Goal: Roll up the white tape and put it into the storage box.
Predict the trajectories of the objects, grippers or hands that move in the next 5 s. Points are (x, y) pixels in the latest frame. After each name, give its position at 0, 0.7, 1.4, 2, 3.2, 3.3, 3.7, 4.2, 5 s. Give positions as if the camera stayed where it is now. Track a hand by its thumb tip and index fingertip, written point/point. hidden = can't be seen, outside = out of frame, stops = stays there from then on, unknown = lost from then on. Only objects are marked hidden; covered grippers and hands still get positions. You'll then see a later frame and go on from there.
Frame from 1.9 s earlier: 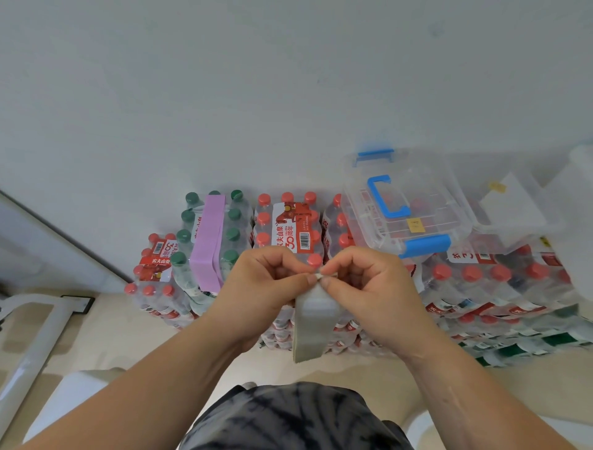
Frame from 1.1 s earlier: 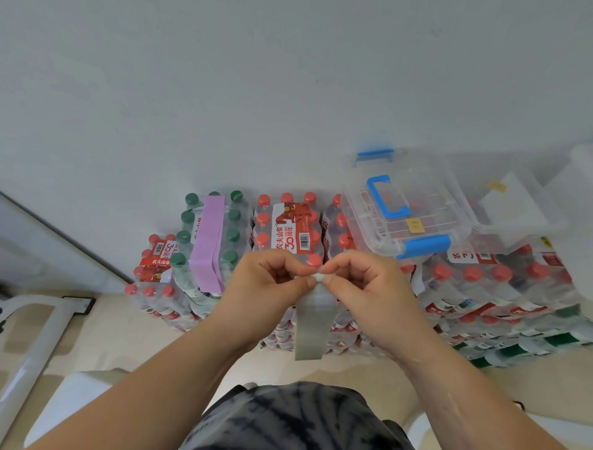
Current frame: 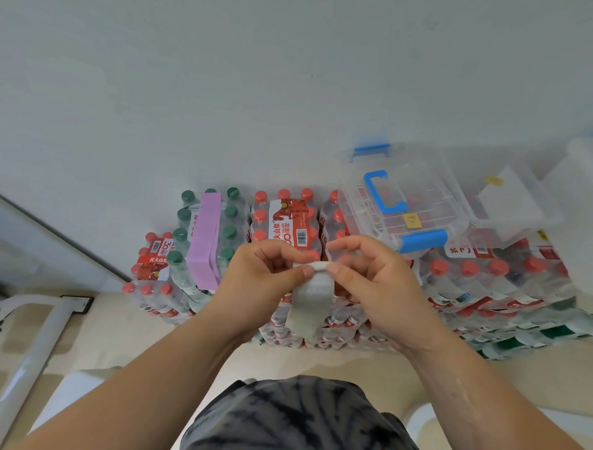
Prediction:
white tape: (312, 297) (317, 294) (318, 298) (317, 300) (325, 285) (325, 286) (330, 281) (328, 288) (326, 273)
left hand: (312, 268)/(318, 258) (318, 267)/(321, 255) (312, 272)/(318, 257) (315, 274)/(318, 261) (317, 266)/(322, 251) (317, 261)/(323, 248) (322, 255)/(327, 242) (326, 260)/(328, 249) (317, 253)/(321, 241)
right hand: (327, 267)/(324, 254) (327, 259)/(331, 255) (324, 265)/(328, 260) (323, 268)/(328, 263) (334, 256)/(334, 255) (335, 253)/(335, 248) (338, 250)/(342, 238) (340, 248)/(340, 244) (332, 250)/(336, 246)

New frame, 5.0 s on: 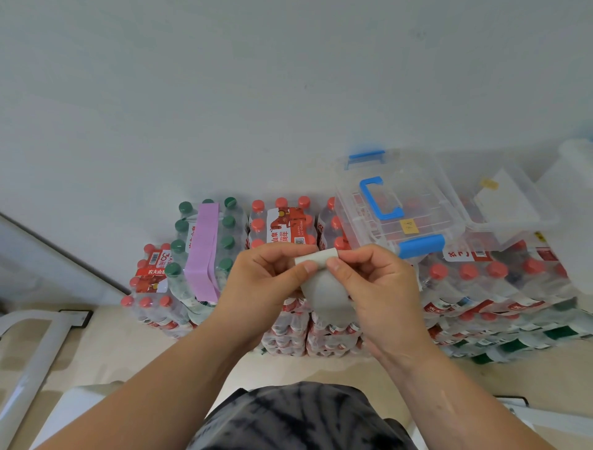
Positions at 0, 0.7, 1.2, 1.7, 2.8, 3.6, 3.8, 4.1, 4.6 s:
white tape: (323, 283) (318, 286) (319, 288) (328, 284) (323, 282) (327, 276) (321, 271) (314, 252) (291, 230)
left hand: (314, 263)/(318, 250) (316, 264)/(320, 252) (315, 264)/(320, 250) (318, 263)/(322, 247) (314, 268)/(318, 247) (316, 253)/(320, 241) (312, 248)/(317, 236) (305, 234)/(308, 223) (284, 225)/(292, 207)
right hand: (329, 260)/(333, 255) (328, 261)/(332, 257) (328, 265)/(339, 262) (335, 262)/(341, 249) (338, 256)/(340, 248) (338, 256)/(343, 246) (334, 247)/(343, 236) (327, 236)/(330, 232) (308, 216)/(311, 212)

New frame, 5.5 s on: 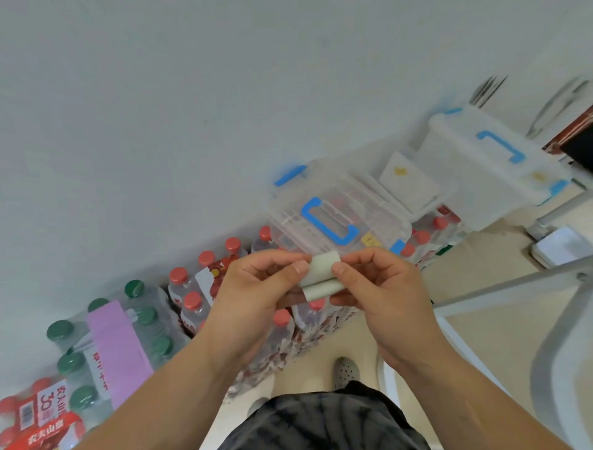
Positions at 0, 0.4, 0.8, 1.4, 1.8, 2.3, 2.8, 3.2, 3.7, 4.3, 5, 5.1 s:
white tape: (321, 274) (442, 195) (500, 180) (524, 169) (476, 204) (470, 206) (475, 204) (480, 206) (471, 208) (469, 211) (478, 211) (487, 209)
clear plastic tray with yellow sticker: (397, 181) (397, 181) (397, 181) (397, 181) (397, 181) (396, 175) (399, 173) (406, 169) (407, 166) (420, 154) (429, 141) (418, 152)
left hand: (306, 271)/(311, 263) (396, 220)/(399, 203) (441, 200)/(445, 192) (473, 200)/(471, 192) (420, 216)/(414, 204) (414, 217)/(406, 211) (415, 212)/(403, 208) (419, 204)/(431, 197) (425, 203)/(428, 197) (446, 174)/(443, 168) (460, 163)/(457, 155) (447, 178)/(444, 169)
right hand: (336, 266)/(336, 264) (411, 204)/(413, 198) (454, 190)/(460, 179) (466, 192)/(480, 196) (439, 214)/(451, 211) (430, 214)/(440, 208) (434, 211)/(440, 194) (437, 210)/(449, 190) (435, 212)/(442, 189) (433, 215)/(439, 188) (440, 215)/(445, 185) (447, 213)/(456, 183)

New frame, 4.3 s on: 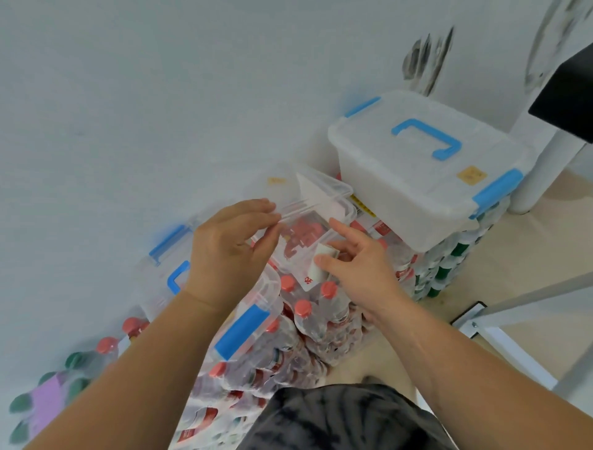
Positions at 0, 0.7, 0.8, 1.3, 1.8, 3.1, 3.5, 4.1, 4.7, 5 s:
white tape: (322, 262) (321, 265) (323, 265) (240, 304) (157, 367) (258, 220) (251, 227) stops
clear plastic tray with yellow sticker: (274, 192) (253, 185) (245, 202) (202, 247) (187, 292) (202, 268) stops
left hand: (276, 224)/(274, 216) (256, 219)/(253, 209) (245, 241)/(242, 229) (192, 301)/(187, 289) (180, 362)/(179, 352) (265, 237)/(231, 210) (264, 235)/(228, 203) (265, 236)/(227, 201) (266, 234)/(226, 201) (248, 231)/(210, 204)
right hand: (317, 258)/(330, 217) (318, 259)/(330, 216) (323, 257)/(337, 214) (276, 280)/(283, 250) (222, 324)/(223, 304) (263, 229)/(272, 225) (264, 235)/(268, 227) (263, 232)/(272, 229) (282, 224)/(280, 234) (264, 199)/(265, 207)

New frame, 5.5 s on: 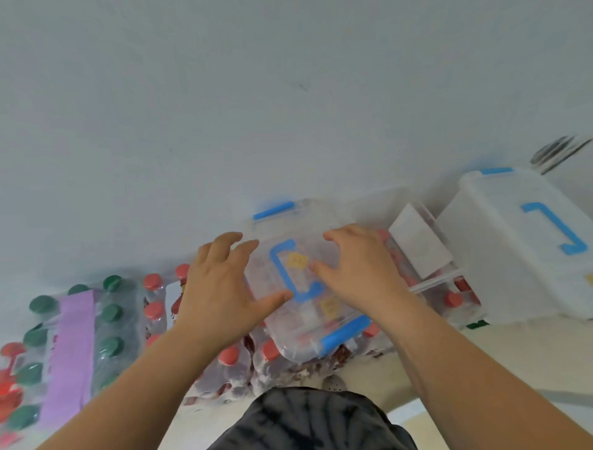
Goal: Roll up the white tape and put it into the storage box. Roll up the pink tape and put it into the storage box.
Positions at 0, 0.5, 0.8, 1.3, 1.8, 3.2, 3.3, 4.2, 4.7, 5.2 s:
clear plastic tray with yellow sticker: (301, 266) (298, 268) (302, 264) (371, 235) (403, 231) stops
left hand: (290, 292)/(253, 244) (278, 344)/(251, 250) (279, 346)/(256, 252) (370, 316)/(357, 233) (411, 284)/(383, 244) (392, 268)/(368, 204) (393, 268)/(370, 203) (320, 236)/(298, 205) (112, 321)/(96, 289) (68, 348)/(60, 296)
right hand: (305, 260)/(327, 240) (300, 268)/(328, 237) (311, 251)/(334, 225) (436, 225)/(418, 200) (425, 232)/(427, 216) (388, 235)/(403, 201) (388, 235)/(405, 202) (326, 215)/(326, 195) (125, 285)/(139, 252) (78, 331)/(85, 294)

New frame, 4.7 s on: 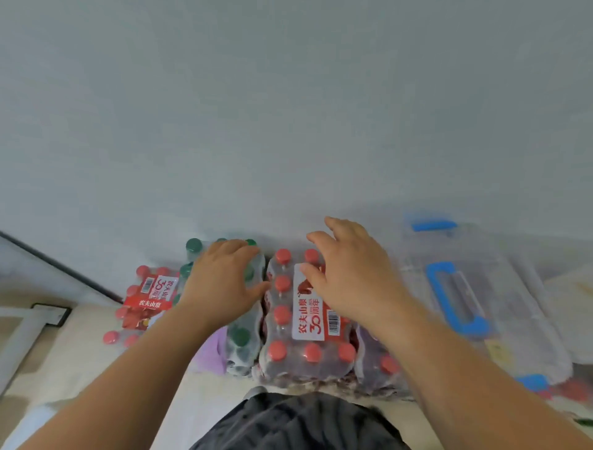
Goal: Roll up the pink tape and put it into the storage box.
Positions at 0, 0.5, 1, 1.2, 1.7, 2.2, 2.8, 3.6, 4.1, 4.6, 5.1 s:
pink tape: (212, 350) (212, 350) (206, 303) (194, 303) (233, 329) outside outside outside outside outside outside
left hand: (269, 285)/(257, 251) (213, 292)/(212, 244) (218, 283)/(218, 239) (214, 263)/(218, 246) (254, 292)/(251, 295) (338, 409)/(343, 389) (303, 436)/(322, 441) (257, 448)/outside (284, 428)/(289, 428) (287, 433)/(292, 433) (294, 425)/(298, 432)
right hand: (302, 259)/(310, 231) (227, 281)/(232, 249) (226, 269)/(228, 251) (225, 267)/(218, 259) (266, 296)/(272, 283) (353, 394)/(355, 402) (321, 437)/(321, 448) outside (306, 436)/(298, 431) (313, 436)/(305, 433) (322, 425)/(315, 425)

